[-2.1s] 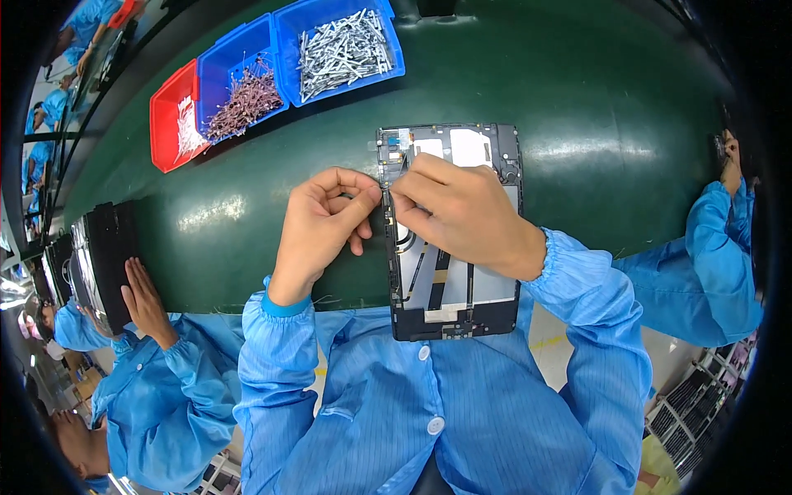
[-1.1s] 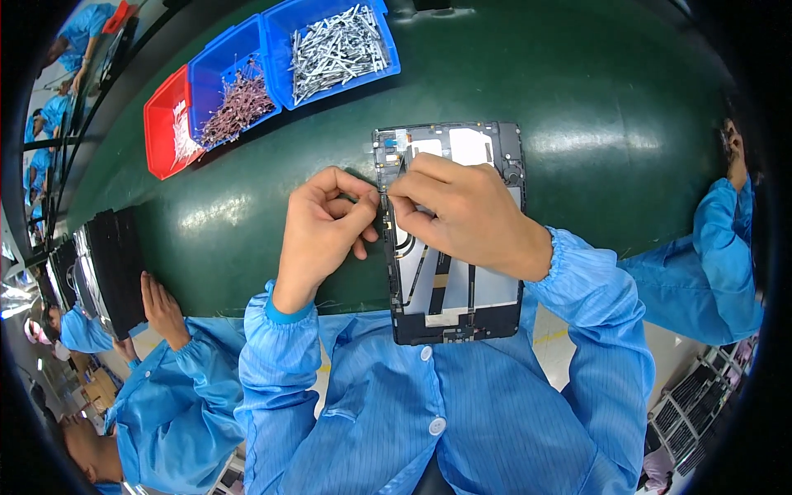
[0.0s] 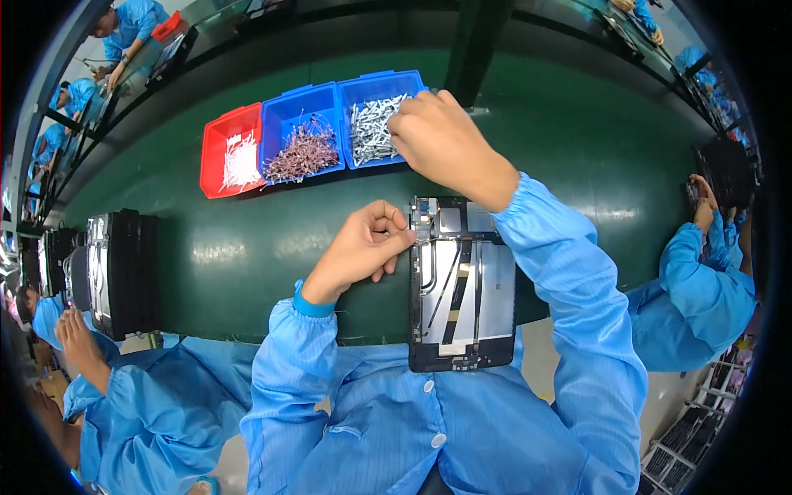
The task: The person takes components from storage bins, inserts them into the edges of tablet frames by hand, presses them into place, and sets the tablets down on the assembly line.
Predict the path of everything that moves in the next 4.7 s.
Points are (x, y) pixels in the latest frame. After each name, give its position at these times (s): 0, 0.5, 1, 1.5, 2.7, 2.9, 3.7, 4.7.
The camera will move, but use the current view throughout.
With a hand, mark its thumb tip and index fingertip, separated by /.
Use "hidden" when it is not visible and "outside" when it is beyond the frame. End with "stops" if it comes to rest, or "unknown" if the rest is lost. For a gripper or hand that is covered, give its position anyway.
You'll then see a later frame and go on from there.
black open tablet frame: (463, 285) (463, 285) (463, 285) (463, 285) (463, 285) (463, 285) (477, 271) (451, 136)
small silver button strip: hidden hidden (404, 207) (406, 203) (469, 178) (493, 180) (529, 218) (511, 186)
left hand: (417, 236)/(403, 231) (400, 208)/(391, 207) (396, 202)/(396, 199) (411, 217)/(407, 216) (226, 175)/(233, 177) (245, 183)/(250, 179) (474, 268)/(475, 271) (463, 204)/(460, 175)
right hand: (401, 135)/(407, 131) (407, 135)/(406, 132) (418, 218)/(421, 213) (417, 209)/(419, 206) (470, 180)/(474, 177) (497, 181)/(498, 179) (535, 219)/(536, 219) (516, 188)/(521, 184)

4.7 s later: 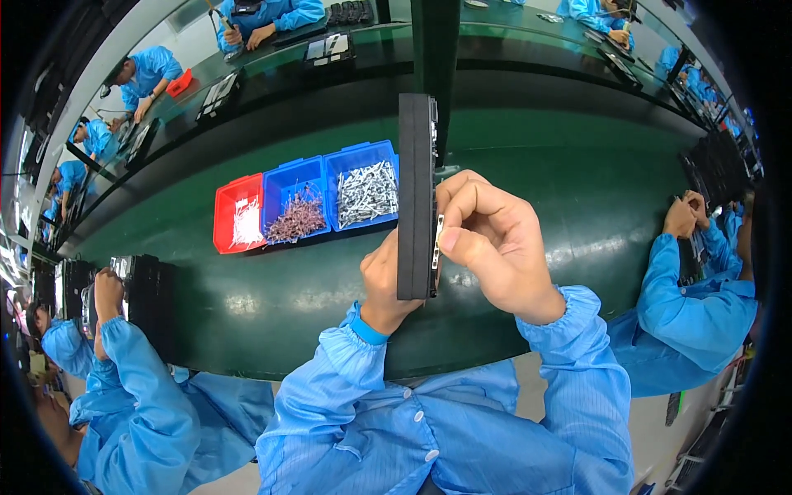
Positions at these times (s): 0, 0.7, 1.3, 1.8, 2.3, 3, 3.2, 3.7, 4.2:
black open tablet frame: (417, 198) (422, 202) (424, 205) (431, 204) (495, 255) (582, 202) stops
small silver button strip: (438, 241) (442, 249) (447, 250) (452, 251) hidden hidden hidden hidden hidden
left hand: (433, 257)/(427, 231) (434, 256)/(427, 225) (436, 255)/(429, 225) (443, 253)/(423, 206) (472, 259)/(476, 253) (471, 272)/(465, 259) (471, 275)/(466, 264) (333, 226)/(332, 216) (306, 223)/(299, 215)
right hand: (442, 242)/(447, 238) (449, 250)/(455, 252) (452, 235)/(454, 217) (455, 278)/(467, 222) (553, 247)/(545, 228) (567, 208)/(611, 186) (568, 219)/(606, 180) (505, 228)/(511, 214) (463, 194)/(464, 197)

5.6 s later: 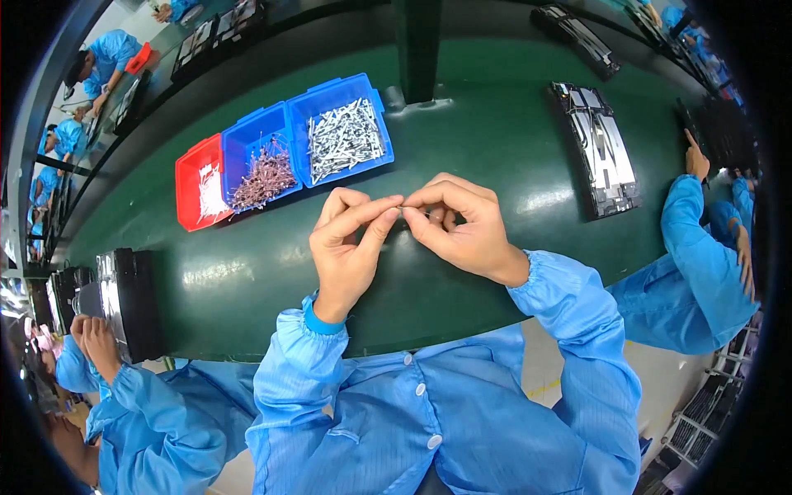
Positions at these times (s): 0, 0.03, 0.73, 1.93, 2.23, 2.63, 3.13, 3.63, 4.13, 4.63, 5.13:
black open tablet frame: (577, 40) (577, 40) (577, 40) (543, 26) (534, 18) (520, 69) (494, 248) (469, 257) (442, 277) stops
thin wire component: (401, 207) (402, 207) (401, 209) (457, 200) (456, 197) (449, 195) (465, 226) (470, 265) (449, 291) (410, 272) (393, 240)
left hand: (395, 214)/(395, 196) (395, 215)/(395, 196) (396, 216)/(400, 203) (440, 203)/(440, 199) (439, 199)/(438, 197) (429, 199)/(429, 196) (452, 233)/(450, 226) (456, 272)/(456, 264) (429, 301)/(430, 292) (401, 278)/(400, 267) (378, 253)/(371, 226)
right hand: (410, 216)/(411, 206) (410, 216)/(412, 207) (411, 219)/(412, 212) (576, 39)/(579, 45) (550, 27)/(553, 34) (531, 102)/(518, 111) (464, 374)/(445, 376) (508, 234)/(520, 207) (481, 259)/(502, 223) (422, 284)/(418, 269) (409, 252)/(411, 243)

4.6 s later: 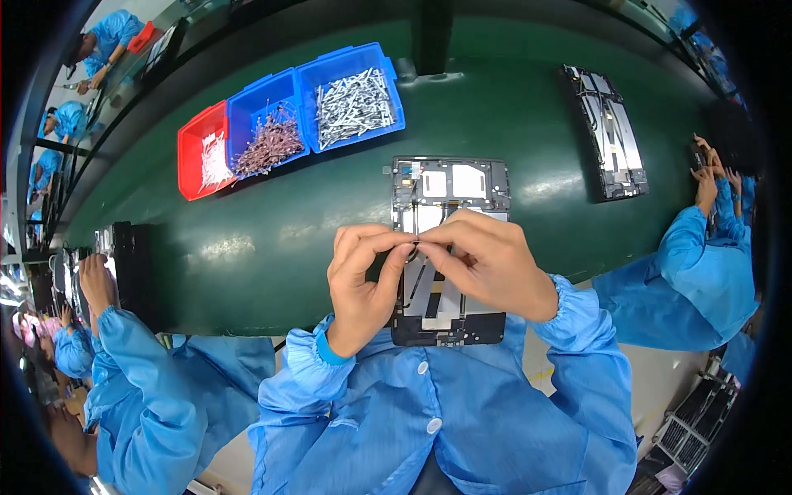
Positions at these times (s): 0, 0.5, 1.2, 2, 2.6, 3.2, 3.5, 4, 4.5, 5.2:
small silver button strip: hidden hidden hidden hidden hidden hidden hidden (351, 116) (379, 193) (389, 173)
thin wire component: (417, 243) (400, 209) (395, 211) (395, 212) (397, 215) (409, 210) hidden hidden hidden hidden
left hand: (407, 248)/(407, 237) (384, 224)/(377, 196) (386, 213)/(384, 214) (385, 215)/(381, 215) (386, 219)/(382, 217) (403, 214)/(395, 205) (397, 210)/(392, 206) (375, 185)/(376, 186) (375, 179)/(386, 191) (385, 180)/(383, 171)
right hand: (430, 255)/(427, 238) (416, 222)/(418, 213) (409, 221)/(417, 218) (409, 224)/(419, 221) (416, 226)/(416, 219) (425, 176)/(429, 171) (370, 112)/(369, 109) (362, 118)/(364, 112) (400, 209)/(384, 196) (395, 181)/(395, 174)

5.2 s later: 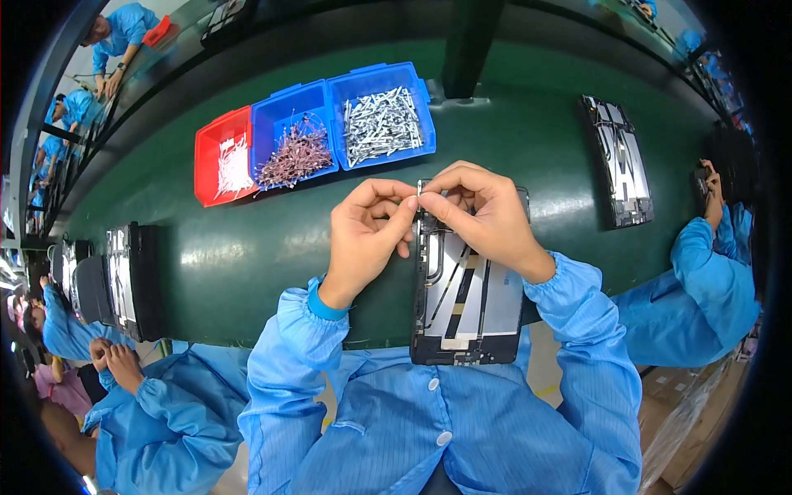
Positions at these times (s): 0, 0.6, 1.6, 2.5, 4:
black open tablet frame: (470, 275) (470, 275) (475, 278) (469, 129) (487, 139)
small silver button strip: (420, 196) (413, 221) (512, 254) (545, 196) (542, 204)
left hand: (415, 202)/(413, 193) (403, 202)/(408, 209) (438, 277)/(421, 242) (479, 195)/(478, 168) (485, 202)/(480, 163)
right hand: (427, 204)/(426, 197) (434, 224)/(432, 217) (513, 257)/(518, 256) (552, 198)/(556, 197) (551, 205)/(556, 207)

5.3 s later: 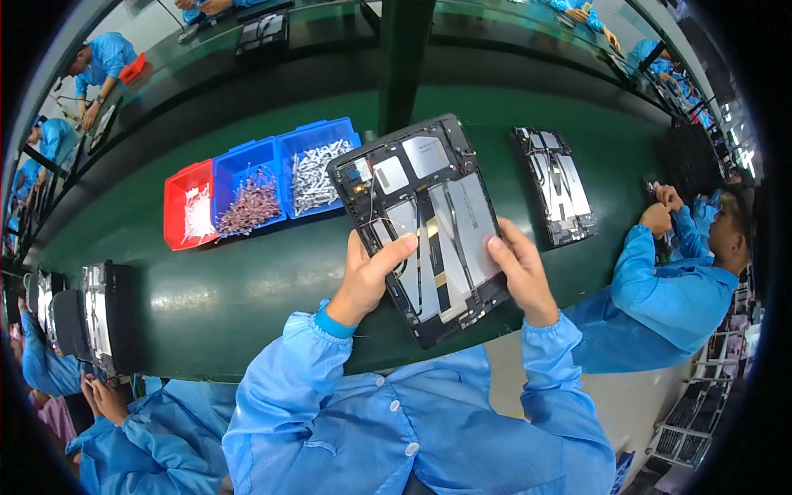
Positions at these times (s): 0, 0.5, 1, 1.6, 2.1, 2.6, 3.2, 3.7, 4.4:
black open tablet frame: (427, 229) (559, 185) (567, 182) (560, 178) stops
left hand: (408, 238)/(413, 218) (438, 244)/(426, 236) (433, 245)/(426, 234) (389, 235)/(387, 224) (240, 214)/(240, 201) (246, 211)/(244, 208) (243, 206)/(237, 206) (236, 206)/(231, 203) (368, 237)/(374, 231)
right hand: (490, 240)/(481, 216) (598, 198)/(587, 192) (600, 187)/(591, 186) (453, 204)/(454, 202) (429, 154)/(427, 165) (427, 157)/(425, 165) (427, 158)/(426, 167) (424, 159)/(425, 169) (389, 249)/(388, 234)

